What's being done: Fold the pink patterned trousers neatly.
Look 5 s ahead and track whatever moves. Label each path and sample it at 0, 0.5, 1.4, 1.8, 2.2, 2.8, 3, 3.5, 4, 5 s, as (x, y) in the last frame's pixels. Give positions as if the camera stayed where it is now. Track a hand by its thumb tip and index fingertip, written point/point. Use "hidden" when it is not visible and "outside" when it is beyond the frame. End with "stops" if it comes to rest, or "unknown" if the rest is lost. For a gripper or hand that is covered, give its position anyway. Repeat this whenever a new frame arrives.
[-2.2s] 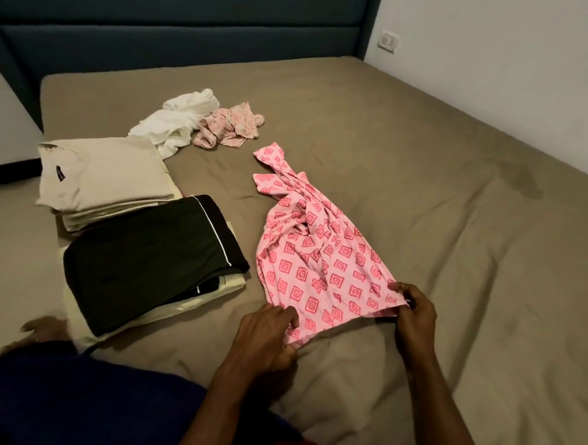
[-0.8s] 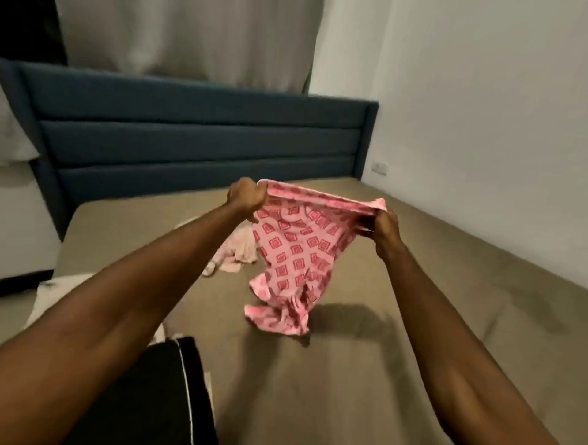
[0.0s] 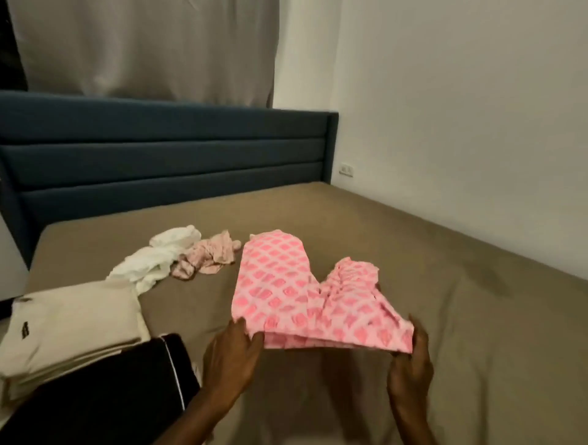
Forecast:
pink patterned trousers: (311, 303) (318, 409) (320, 431) (320, 428) (318, 425) (319, 416) (319, 414) (313, 406) stops
left hand: (261, 330)/(251, 339) outside outside outside outside outside outside outside outside outside
right hand: (405, 343)/(408, 315) outside outside outside outside (356, 444)/(382, 426) (331, 411)/(357, 391) (231, 384)/(259, 352) (212, 369)/(230, 340) (222, 355)/(236, 353)

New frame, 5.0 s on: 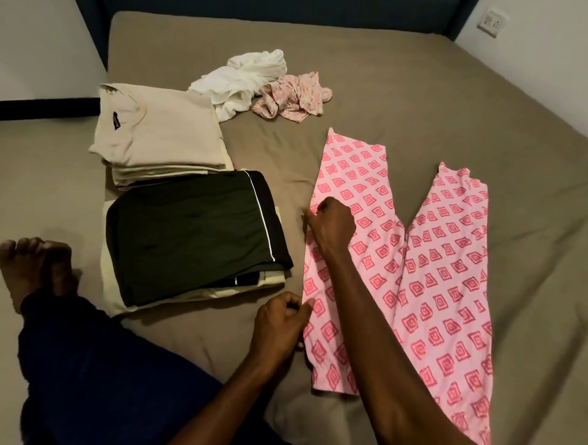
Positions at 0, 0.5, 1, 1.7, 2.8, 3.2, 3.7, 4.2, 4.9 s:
pink patterned trousers: (400, 280) (405, 283) (446, 296) (457, 304) (454, 324) (436, 309) (424, 266) (432, 251) (432, 243)
left hand: (312, 301)/(308, 310) (343, 338)/(330, 316) (493, 405)/(500, 360) (447, 366)/(418, 355) (428, 389)/(383, 382) (431, 268)/(417, 257) (429, 189)/(420, 192) (475, 175)/(465, 159) (446, 176)/(435, 177)
right hand: (307, 206)/(319, 208) (327, 206)/(328, 208) (505, 253)/(502, 248) (490, 365)/(499, 377) (486, 395)/(495, 403) (467, 259)/(483, 247) (462, 250)/(463, 247) (472, 247)/(470, 243) (478, 244)/(474, 248)

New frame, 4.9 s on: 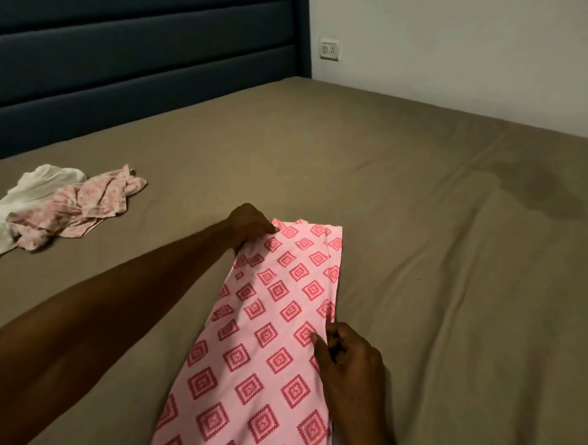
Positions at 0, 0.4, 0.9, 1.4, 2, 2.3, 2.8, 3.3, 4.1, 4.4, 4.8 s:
left hand: (278, 229)/(265, 235) (256, 222)/(246, 233) (302, 236)/(301, 224) (303, 216)/(303, 216) (338, 227)/(327, 223) (312, 213)/(289, 216) (264, 224)/(267, 224) (274, 227)/(273, 227) (263, 223)/(262, 231) (266, 228)/(258, 225) (330, 232)/(324, 220)
right hand: (308, 332)/(316, 335) (310, 333)/(316, 336) (312, 333)/(314, 333) (310, 336)/(313, 333) (325, 328)/(332, 335) (324, 326)/(330, 340) (324, 334)/(328, 344) (320, 337)/(328, 349) (320, 333)/(328, 347) (330, 329)/(329, 345) (319, 338)/(329, 349)

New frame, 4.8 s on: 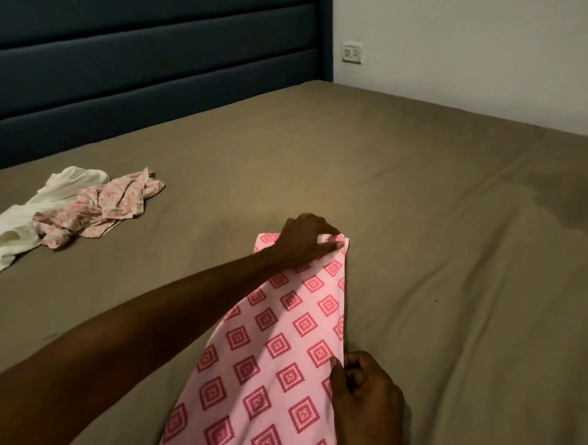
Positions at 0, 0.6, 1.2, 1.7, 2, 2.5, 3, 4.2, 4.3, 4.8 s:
pink patterned trousers: (274, 351) (270, 384) outside outside outside outside (250, 380) outside outside outside
left hand: (342, 244)/(336, 231) (332, 294)/(319, 252) outside outside outside outside outside/(187, 437) outside outside outside
right hand: (325, 359)/(334, 372) (328, 355)/(344, 361) (329, 349)/(341, 361) outside outside outside (303, 384)/(311, 380) outside outside outside

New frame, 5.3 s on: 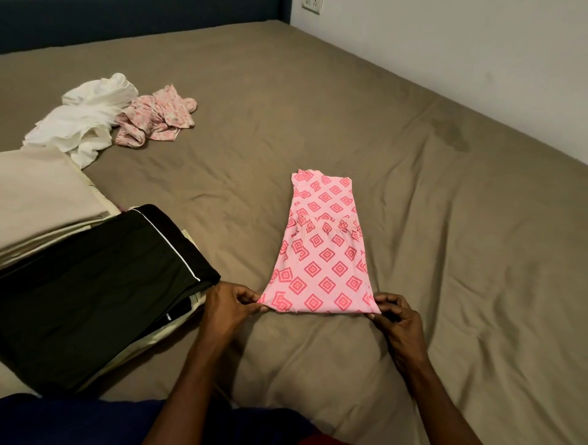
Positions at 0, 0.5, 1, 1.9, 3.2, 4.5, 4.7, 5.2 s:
pink patterned trousers: (322, 248) (323, 249) (325, 242) (327, 244) (315, 232) (309, 255) stops
left hand: (265, 311)/(259, 304) (266, 313)/(259, 305) (297, 270)/(296, 243) (297, 272)/(301, 244) (286, 229)/(290, 237) (278, 293)/(272, 294) stops
right hand: (369, 317)/(369, 308) (375, 317)/(376, 308) (353, 256)/(358, 238) (353, 273)/(349, 251) (337, 252)/(337, 243) (340, 303)/(345, 294) (341, 302)/(346, 302) (340, 303)/(346, 303)

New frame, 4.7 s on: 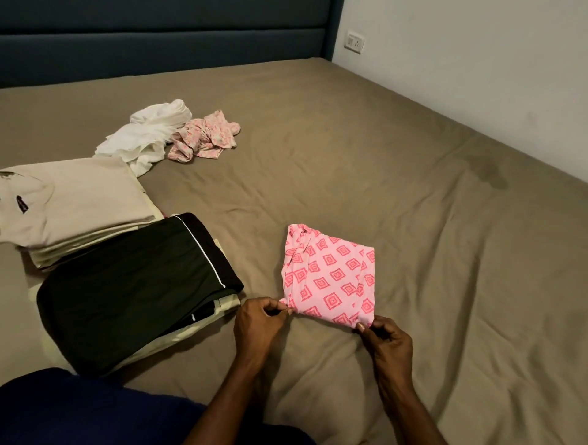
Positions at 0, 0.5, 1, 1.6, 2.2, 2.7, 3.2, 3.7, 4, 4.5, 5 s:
left hand: (293, 311)/(290, 314) (292, 308)/(290, 311) (274, 308)/(273, 309) (291, 276)/(284, 271) (297, 226)/(293, 235) (286, 219)/(284, 233) (282, 220)/(281, 233) (289, 221)/(280, 231) (291, 221)/(281, 231) (286, 263)/(280, 265) (288, 294)/(285, 300)
right hand: (358, 328)/(364, 328) (357, 329)/(363, 329) (361, 333)/(365, 331) (372, 273)/(373, 270) (366, 250)/(368, 252) (373, 255)/(372, 254) (377, 256)/(373, 254) (388, 257)/(384, 261) (381, 255)/(380, 258) (390, 271)/(387, 279) (386, 301)/(380, 304)

